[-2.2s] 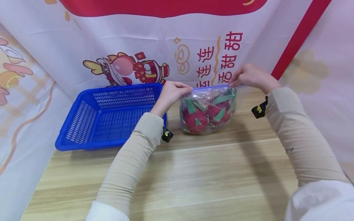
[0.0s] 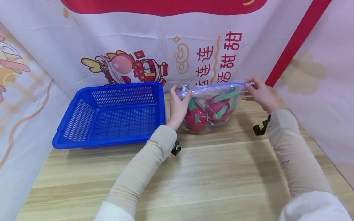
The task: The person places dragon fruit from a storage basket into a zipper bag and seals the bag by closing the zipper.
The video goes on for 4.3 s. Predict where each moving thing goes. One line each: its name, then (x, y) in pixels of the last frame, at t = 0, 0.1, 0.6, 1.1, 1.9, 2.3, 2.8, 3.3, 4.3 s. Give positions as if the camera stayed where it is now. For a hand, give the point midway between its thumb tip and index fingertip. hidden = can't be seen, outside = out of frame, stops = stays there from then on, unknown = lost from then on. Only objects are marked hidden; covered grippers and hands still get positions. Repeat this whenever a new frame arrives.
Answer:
clear zipper bag of dragon fruit: (210, 109) (210, 109) (210, 108) (210, 106) (209, 101) (208, 100) (207, 99) (205, 99) (204, 98)
left hand: (182, 88) (182, 89) (181, 95) (183, 98) (184, 101) (182, 101) (188, 102) stops
right hand: (240, 85) (240, 85) (239, 86) (226, 94) (223, 94) (221, 96) (219, 94) (217, 95) (216, 93)

